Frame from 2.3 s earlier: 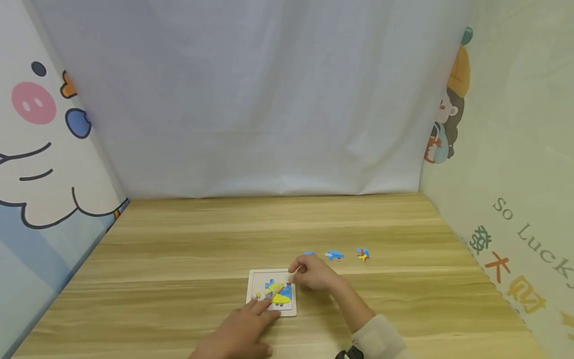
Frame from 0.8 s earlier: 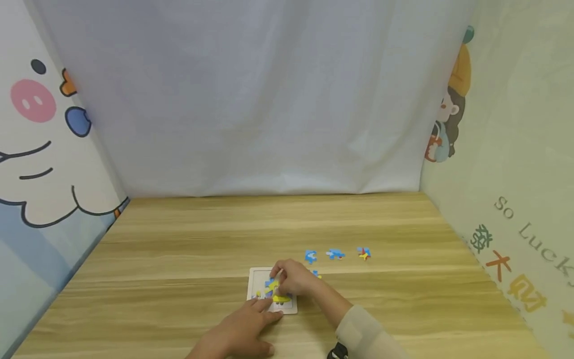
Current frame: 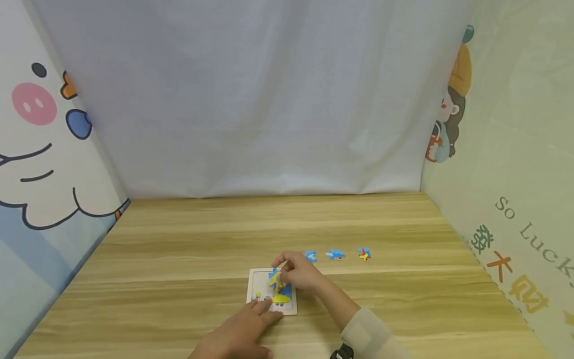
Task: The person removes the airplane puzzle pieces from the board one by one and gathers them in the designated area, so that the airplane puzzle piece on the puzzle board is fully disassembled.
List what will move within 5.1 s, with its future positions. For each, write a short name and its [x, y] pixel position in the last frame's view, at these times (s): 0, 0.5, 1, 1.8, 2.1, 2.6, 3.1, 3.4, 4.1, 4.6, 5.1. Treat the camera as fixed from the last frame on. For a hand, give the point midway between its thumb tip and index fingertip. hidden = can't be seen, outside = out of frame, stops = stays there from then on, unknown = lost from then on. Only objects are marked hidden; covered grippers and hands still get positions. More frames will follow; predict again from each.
thin wooden toothpick: [281, 267] [291, 271] [316, 266] [344, 258] [349, 260] [348, 262] [348, 261] [347, 257] [321, 266] [298, 277] [292, 285]
blue and yellow puzzle piece with wing pattern: [275, 278] [284, 282] [308, 278] [337, 269] [340, 272] stops
left hand: [274, 325] [274, 326] [276, 325] [276, 322] [276, 323] [277, 323] [276, 324] [277, 323] [286, 324] stops
right hand: [274, 268] [283, 270] [307, 266] [333, 259] [338, 262] [335, 261] [337, 259] [336, 254] [312, 263] [290, 274] [285, 285]

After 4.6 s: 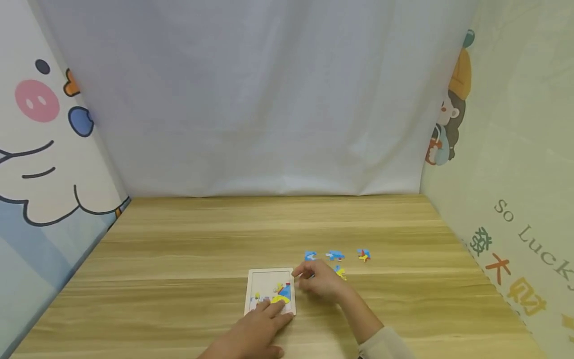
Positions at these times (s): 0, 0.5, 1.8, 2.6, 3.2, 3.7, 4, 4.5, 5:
thin wooden toothpick: [299, 277] [292, 285] [295, 275] [326, 271] [359, 264] [372, 264] stops
blue puzzle piece with red and yellow tips: [283, 289] [284, 290] [286, 285] [316, 279] [348, 268] [363, 271] [367, 272] stops
right hand: [290, 274] [285, 284] [289, 276] [317, 270] [346, 263] [358, 264] stops

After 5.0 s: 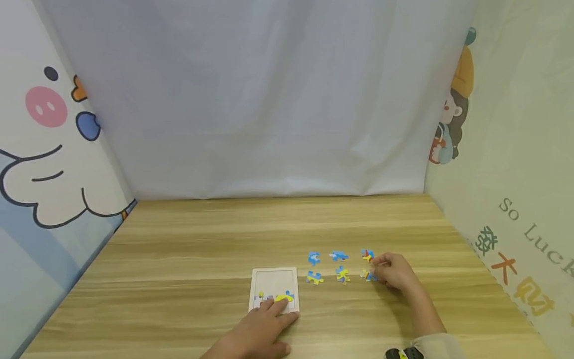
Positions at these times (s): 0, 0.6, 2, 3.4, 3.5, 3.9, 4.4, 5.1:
thin wooden toothpick: [378, 265] [345, 258] [264, 284] [262, 280] [263, 279] [266, 272] [286, 272] [319, 275]
white corner puzzle piece with red airplane nose: [259, 298] [259, 298] [259, 298] [259, 297] [259, 296] [261, 288] [281, 285] [312, 288]
left hand: [291, 322] [286, 321] [278, 321] stops
right hand: [363, 262] [333, 254] [260, 284] [259, 284] [260, 283] [263, 273] [279, 273] [312, 275]

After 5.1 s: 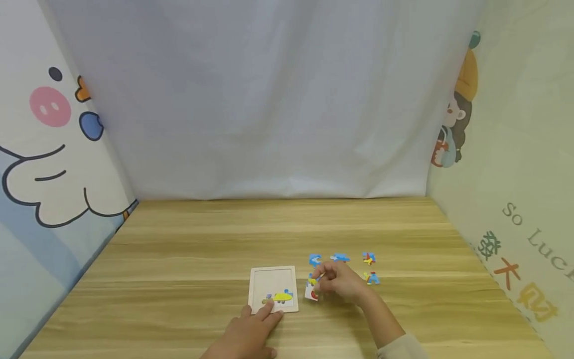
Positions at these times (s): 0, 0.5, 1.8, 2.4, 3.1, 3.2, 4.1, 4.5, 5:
thin wooden toothpick: [319, 278] [325, 285] [324, 287] [306, 275] [281, 279] [278, 280] [277, 287] [273, 286] [282, 282]
white corner puzzle piece with red airplane nose: [312, 291] [319, 301] [320, 305] [326, 309] stops
left hand: [277, 324] [278, 324] [278, 325] [292, 328] [291, 328] [289, 328] [294, 330] [293, 329] [306, 337]
right hand: [312, 278] [317, 286] [314, 285] [298, 274] [277, 278] [274, 281] [273, 287] [272, 286] [280, 283]

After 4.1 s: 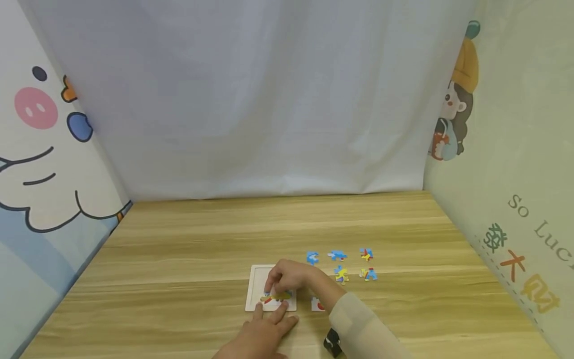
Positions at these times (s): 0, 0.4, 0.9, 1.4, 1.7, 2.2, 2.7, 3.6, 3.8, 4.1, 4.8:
thin wooden toothpick: [273, 286] [269, 285] [278, 281] [280, 281] [293, 278] [312, 274] [326, 279] [358, 287] [362, 291] [361, 291] [342, 285]
white, red and yellow edge puzzle piece: [270, 298] [267, 298] [276, 296] [276, 296] [288, 290] [307, 286] [321, 293] [353, 304] [357, 308] stops
left hand: [290, 330] [289, 329] [302, 337] [299, 338] [297, 336] [296, 336] [295, 333] [297, 335] [297, 336] [298, 335] [296, 327]
right hand: [269, 286] [267, 285] [275, 282] [275, 281] [287, 278] [305, 272] [317, 278] [348, 288] [352, 292] [352, 291] [331, 284]

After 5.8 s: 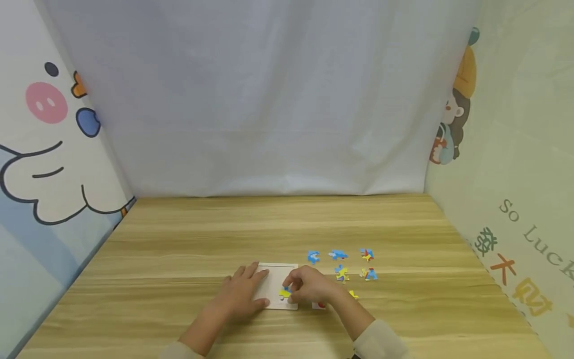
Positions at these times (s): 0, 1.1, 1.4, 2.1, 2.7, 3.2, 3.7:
thin wooden toothpick: [291, 285] [291, 279] [291, 278] [303, 270] [333, 275] [355, 280] [376, 284]
white and yellow corner puzzle piece with blue tab: [286, 294] [287, 292] [287, 291] [297, 285] [326, 289] [347, 293] [369, 296]
right hand: [284, 288] [285, 285] [286, 283] [295, 275] [324, 279] [343, 282] [363, 285]

